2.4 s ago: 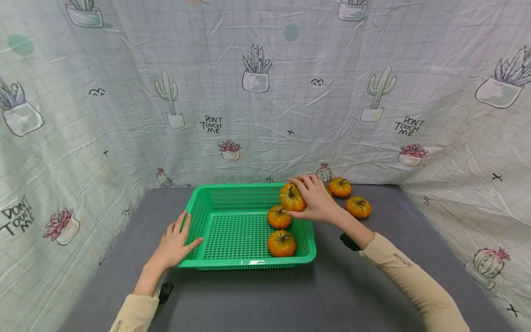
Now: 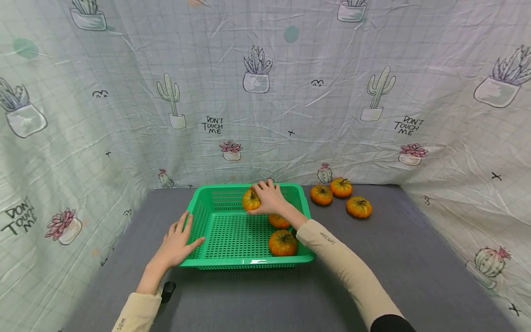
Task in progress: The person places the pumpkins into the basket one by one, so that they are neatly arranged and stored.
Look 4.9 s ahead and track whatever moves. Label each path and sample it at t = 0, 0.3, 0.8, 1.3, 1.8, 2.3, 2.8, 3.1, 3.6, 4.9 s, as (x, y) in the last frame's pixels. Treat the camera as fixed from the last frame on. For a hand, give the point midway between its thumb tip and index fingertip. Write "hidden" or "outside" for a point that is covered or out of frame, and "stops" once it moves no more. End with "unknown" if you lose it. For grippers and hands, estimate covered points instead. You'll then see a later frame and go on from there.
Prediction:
small orange pumpkin: (252, 200) (251, 205) (255, 209) (255, 209) (254, 214) stops
right hand: (246, 201) (246, 204) (250, 211) (251, 210) (251, 208) (250, 210) (247, 208) (247, 205) (258, 201) (327, 211)

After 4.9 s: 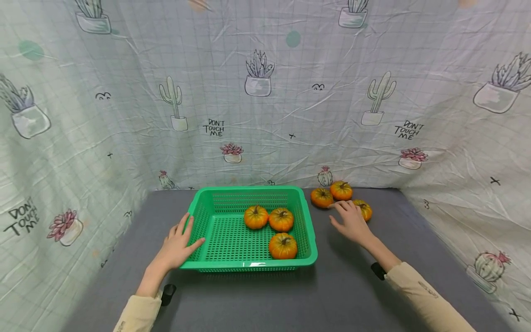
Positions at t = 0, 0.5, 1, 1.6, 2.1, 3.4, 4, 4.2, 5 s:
small orange pumpkin: (363, 209) (363, 209) (357, 209) (357, 209) (357, 209) (359, 211) (359, 211) (359, 212) (349, 215)
right hand: (328, 214) (344, 211) (356, 204) (357, 202) (356, 204) (358, 209) (358, 211) (358, 212) (347, 215)

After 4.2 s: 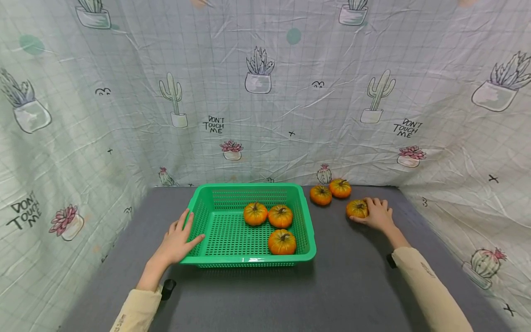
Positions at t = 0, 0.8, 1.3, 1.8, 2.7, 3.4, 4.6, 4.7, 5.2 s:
small orange pumpkin: (358, 209) (348, 212) (337, 212) (330, 209) (300, 209) (275, 208) (248, 212) (248, 214) (248, 222)
right hand: (356, 210) (346, 213) (334, 211) (326, 208) (294, 211) (269, 209) (242, 214) (242, 216) (242, 225)

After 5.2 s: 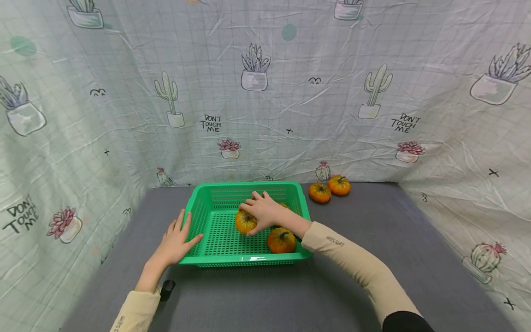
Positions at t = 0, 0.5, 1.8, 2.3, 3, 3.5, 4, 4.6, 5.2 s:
small orange pumpkin: (246, 220) (249, 229) (254, 235) stops
right hand: (241, 223) (245, 229) (245, 230) (246, 225) (254, 217) (274, 217) (291, 211) (309, 198) (316, 186)

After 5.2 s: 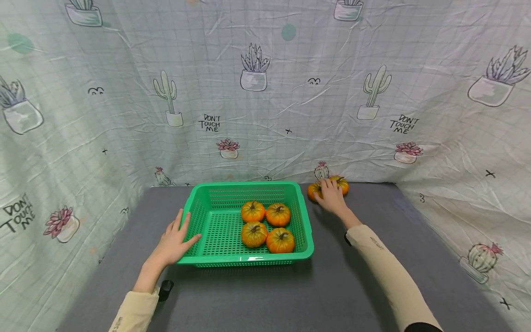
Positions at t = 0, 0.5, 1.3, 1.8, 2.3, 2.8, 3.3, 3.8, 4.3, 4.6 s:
right hand: (315, 186) (315, 184) (315, 192) (316, 192) (316, 195) stops

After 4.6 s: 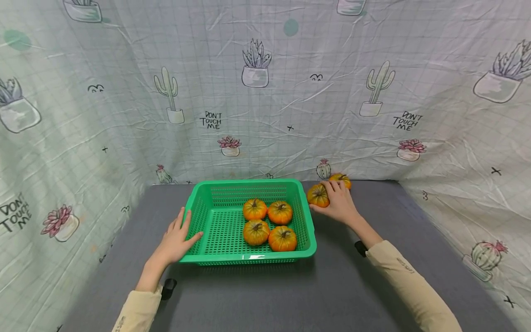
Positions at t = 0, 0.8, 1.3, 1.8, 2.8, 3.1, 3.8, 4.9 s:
small orange pumpkin: (319, 196) (303, 200) (283, 200) (260, 193) (233, 192) (230, 195) (227, 200) (228, 212)
right hand: (315, 195) (298, 199) (277, 200) (253, 193) (228, 192) (226, 195) (223, 200) (225, 210)

